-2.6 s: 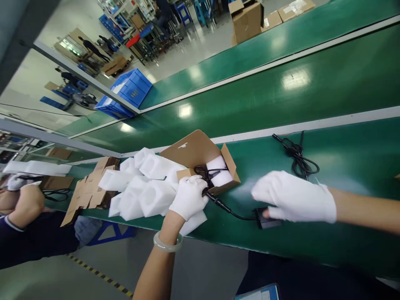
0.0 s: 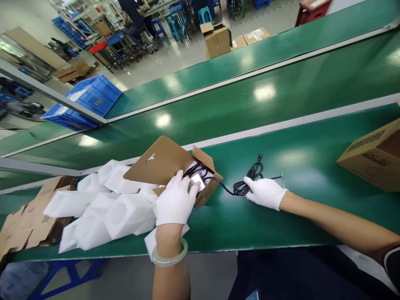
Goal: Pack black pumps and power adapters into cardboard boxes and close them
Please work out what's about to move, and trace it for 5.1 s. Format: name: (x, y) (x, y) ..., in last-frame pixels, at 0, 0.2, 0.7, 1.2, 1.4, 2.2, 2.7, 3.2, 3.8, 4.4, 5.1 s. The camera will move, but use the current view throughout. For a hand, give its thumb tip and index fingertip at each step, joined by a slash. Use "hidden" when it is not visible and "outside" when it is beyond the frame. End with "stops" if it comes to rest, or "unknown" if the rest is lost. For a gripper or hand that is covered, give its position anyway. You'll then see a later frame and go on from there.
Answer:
brown cardboard pump box: (184, 173) (185, 173) (184, 176) (160, 189) (160, 189) (160, 189) (175, 178) (163, 177) (163, 177) (151, 182) (148, 187)
black power adapter with cord: (199, 182) (200, 181) (193, 181) (173, 194) (174, 191) (138, 213) (172, 188) (190, 182) (185, 183) (183, 184) (173, 190)
left hand: (195, 183)/(189, 178) (195, 182)/(190, 178) (195, 187)/(189, 183) (160, 219)/(134, 215) (179, 194)/(120, 191) unknown
right hand: (248, 194)/(246, 181) (253, 192)/(249, 177) (220, 166)/(180, 152) (167, 165)/(181, 170) (175, 172)/(172, 176) (140, 240)/(115, 200) (200, 176)/(199, 174) (201, 170)/(197, 171) (192, 169)/(191, 168) (191, 175)/(184, 170) (187, 187)/(188, 187)

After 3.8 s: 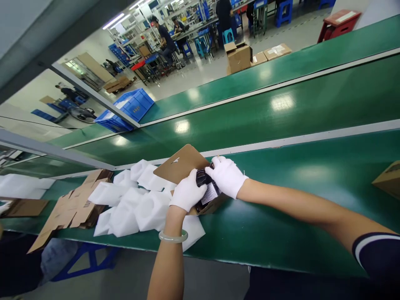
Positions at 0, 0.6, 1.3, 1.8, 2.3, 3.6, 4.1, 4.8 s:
brown cardboard pump box: (194, 178) (187, 181) (182, 185) (215, 182) (220, 179) (211, 174) (206, 174) (200, 167)
black power adapter with cord: (207, 187) (202, 188) (194, 193) (223, 192) (230, 189) (221, 193) (216, 191) (209, 187)
left hand: (203, 184)/(199, 178) (196, 183)/(197, 181) (192, 189)/(189, 188) (214, 186)/(214, 189) unknown
right hand: (215, 173)/(213, 173) (214, 179)/(207, 174) (209, 190)/(209, 190) (237, 178)/(233, 179) (235, 189)/(234, 188) (216, 183)/(223, 157) (216, 182)/(225, 156) (212, 180)/(215, 183)

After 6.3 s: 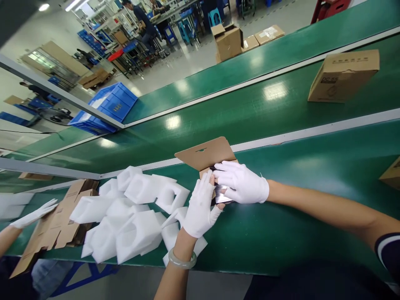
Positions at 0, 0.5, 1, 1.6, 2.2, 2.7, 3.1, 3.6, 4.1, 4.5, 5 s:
brown cardboard pump box: (211, 168) (214, 171) (224, 180) (225, 191) (223, 193) (225, 196) (229, 195) (228, 193) (226, 190) (226, 190) (226, 186)
left hand: (224, 204)/(214, 175) (234, 206)/(223, 176) (241, 212)/(233, 183) (209, 213)/(199, 195) (212, 213)/(214, 207) (223, 213)/(224, 209) (224, 213)/(224, 208) (223, 212)/(224, 206) stops
right hand: (222, 190)/(219, 185) (230, 188)/(231, 188) (238, 143)/(223, 134) (246, 196)/(240, 180) (248, 193)/(247, 190) (248, 202)/(243, 197) (243, 226)/(250, 228) (227, 168)/(208, 145) (236, 220)/(237, 211) (237, 204)/(242, 205) (238, 196)/(239, 199)

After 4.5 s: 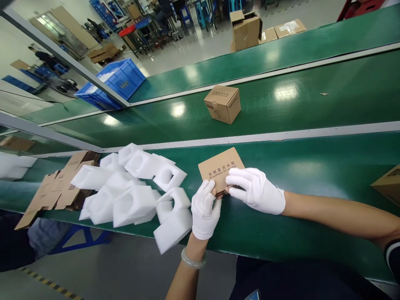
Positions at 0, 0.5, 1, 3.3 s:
brown cardboard pump box: (222, 172) (222, 169) (241, 131) (195, 114)
white foam insert: (173, 231) (173, 231) (173, 231) (203, 230)
left hand: (217, 194)/(217, 188) (217, 194)/(217, 188) (235, 146)/(225, 131) (215, 235)/(216, 219)
right hand: (230, 188)/(235, 191) (232, 182)/(233, 185) (286, 180)/(278, 175) (265, 214)/(256, 216)

